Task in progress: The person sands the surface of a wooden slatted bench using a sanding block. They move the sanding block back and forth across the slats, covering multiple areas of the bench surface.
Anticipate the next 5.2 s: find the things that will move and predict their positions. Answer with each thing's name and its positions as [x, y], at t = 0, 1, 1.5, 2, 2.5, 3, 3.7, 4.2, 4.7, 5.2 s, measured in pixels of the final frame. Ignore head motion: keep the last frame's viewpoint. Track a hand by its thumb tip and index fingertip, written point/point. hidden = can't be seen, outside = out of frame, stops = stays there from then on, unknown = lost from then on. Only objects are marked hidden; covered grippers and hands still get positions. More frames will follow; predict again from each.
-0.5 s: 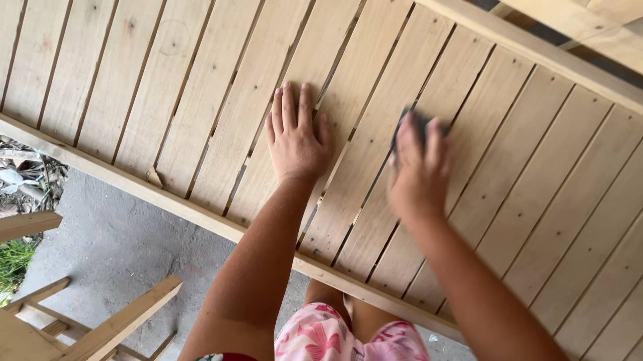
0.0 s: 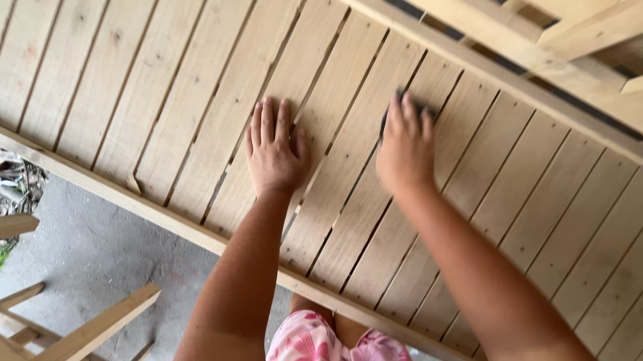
dark gray sandpaper block: [406, 114] [434, 91] [342, 262] [342, 259] [347, 239] [367, 213] [357, 244] [343, 248] [347, 255] [334, 257]
left hand: [300, 131]/[283, 100] [304, 135]/[286, 102] [311, 132]/[292, 99] stops
right hand: [386, 143]/[393, 110] [412, 116]/[415, 90] [319, 283]/[330, 247] [313, 273]/[330, 252] [321, 253]/[336, 225] [337, 235]/[356, 203] [325, 272]/[341, 238] [332, 239]/[370, 228] [346, 238]/[365, 234] [343, 229]/[348, 242]

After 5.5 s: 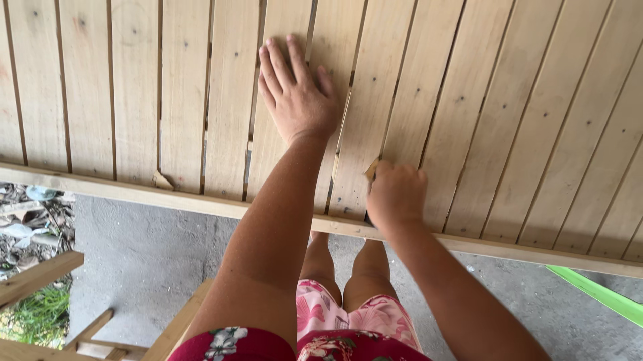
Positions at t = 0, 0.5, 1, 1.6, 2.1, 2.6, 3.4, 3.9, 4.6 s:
dark gray sandpaper block: [373, 175] [374, 172] [366, 150] [355, 121] [351, 124] hidden hidden hidden [446, 152]
left hand: [318, 69]/[286, 35] [317, 71]/[285, 38] [316, 76]/[284, 43] [312, 79]/[279, 46] [309, 78]/[276, 43] [305, 76]/[273, 42] [302, 74]/[270, 42] [298, 76]/[267, 43] [302, 73]/[270, 43]
right hand: [378, 179]/[381, 178] [362, 180]/[383, 159] [350, 172]/[362, 131] [357, 150]/[371, 102] [351, 156]/[365, 108] [344, 170]/[353, 123] [337, 152]/[349, 104] [333, 155]/[342, 109] [441, 168]/[490, 115]

